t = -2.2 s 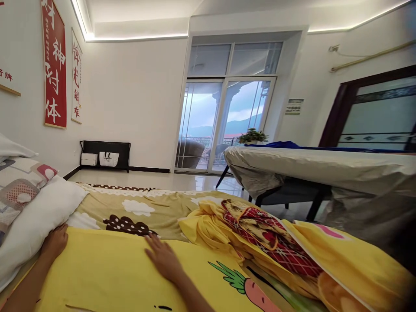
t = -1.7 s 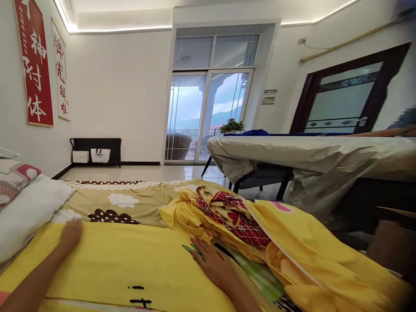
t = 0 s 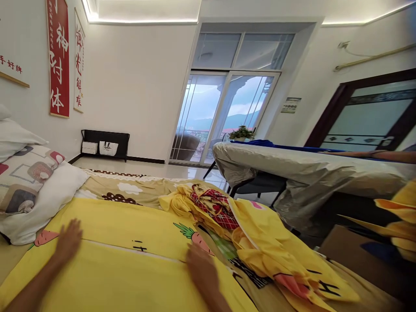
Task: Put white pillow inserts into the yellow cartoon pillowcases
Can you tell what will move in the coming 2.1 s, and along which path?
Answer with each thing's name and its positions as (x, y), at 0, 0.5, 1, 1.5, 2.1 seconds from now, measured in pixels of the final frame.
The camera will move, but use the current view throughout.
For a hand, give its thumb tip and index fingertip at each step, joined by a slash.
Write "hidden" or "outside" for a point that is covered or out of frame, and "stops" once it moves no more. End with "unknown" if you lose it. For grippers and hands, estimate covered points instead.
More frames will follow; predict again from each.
yellow cartoon pillowcase: (130, 256) (130, 256) (130, 256) (127, 264) (127, 255)
left hand: (79, 233)/(81, 223) (45, 288)/(48, 261) (23, 301)/(26, 276) (21, 301)/(24, 280) (23, 295)/(23, 274)

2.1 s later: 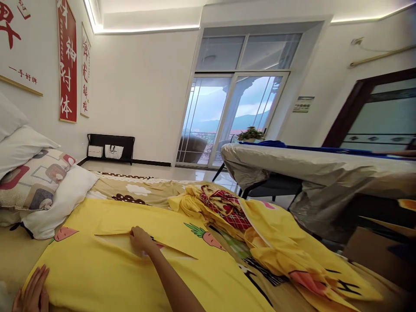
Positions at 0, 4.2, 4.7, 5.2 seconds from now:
yellow cartoon pillowcase: (140, 256) (64, 231) stops
white pillow insert with navy patch: (11, 117) outside outside outside
left hand: (45, 288)/(46, 267) outside outside/(6, 190) outside

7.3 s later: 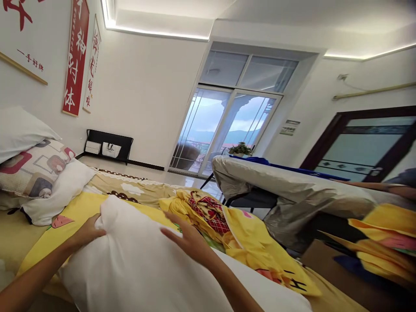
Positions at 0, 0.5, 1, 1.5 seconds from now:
white pillow insert with navy patch: (162, 269) (157, 262) (177, 275) (198, 304)
left hand: (108, 231)/(112, 213) (91, 237)/(94, 225) unknown
right hand: (161, 229)/(160, 218) (158, 218)/(157, 216) (165, 218)/(155, 191) (137, 267)/(137, 272)

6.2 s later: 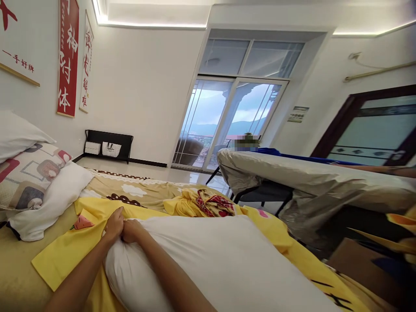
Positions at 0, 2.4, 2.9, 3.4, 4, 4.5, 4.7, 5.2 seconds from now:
yellow cartoon pillowcase: (91, 238) (94, 250) (94, 248) (89, 254) (91, 234) (91, 234) (90, 231) (100, 217)
white pillow insert with navy patch: (211, 264) (218, 268) (220, 271) (225, 274) (220, 274) (216, 274) (225, 269) (210, 272)
left hand: (121, 216)/(124, 210) (130, 256)/(130, 261) (115, 226)/(120, 214) (122, 221)/(124, 212) (148, 218)/(148, 219) (139, 221)/(140, 222) (146, 207)/(147, 211) (111, 236)/(115, 225)
right hand: (123, 236)/(122, 231) (155, 270)/(144, 260) (148, 243)/(153, 231) (144, 250)/(142, 225) unknown

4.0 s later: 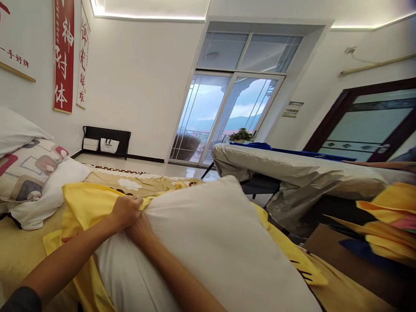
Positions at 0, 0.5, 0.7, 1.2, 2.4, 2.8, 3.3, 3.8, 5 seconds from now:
yellow cartoon pillowcase: (88, 221) (87, 221) (86, 218) (96, 206) (86, 226) (83, 230) (77, 219) (84, 200) (78, 205)
white pillow insert with navy patch: (199, 251) (196, 251) (203, 246) (191, 249) (182, 245) (175, 250) (188, 257) (181, 255) (173, 261)
left hand: (139, 206)/(139, 207) (131, 209)/(132, 210) (137, 196)/(138, 199) (106, 223)/(110, 214) (145, 264)/(137, 266) (141, 276)/(129, 277) (123, 197)/(122, 194) (143, 196)/(139, 200) (151, 193)/(153, 194)

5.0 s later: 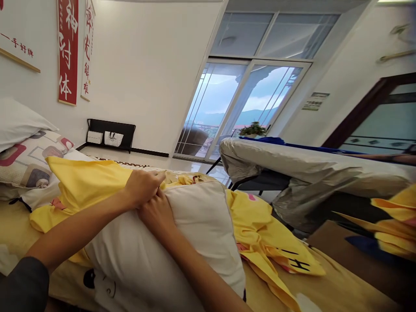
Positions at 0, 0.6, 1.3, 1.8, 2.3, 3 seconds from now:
yellow cartoon pillowcase: (84, 191) (93, 192) (89, 196) (85, 209) (87, 207) (86, 204)
white pillow insert with navy patch: (172, 243) (169, 235) (167, 227) (165, 225) (165, 229) (167, 236)
left hand: (154, 180)/(156, 182) (147, 194)/(148, 196) (111, 221)/(104, 220) (124, 254)/(125, 248) (157, 293)/(155, 283) (130, 256)/(135, 257)

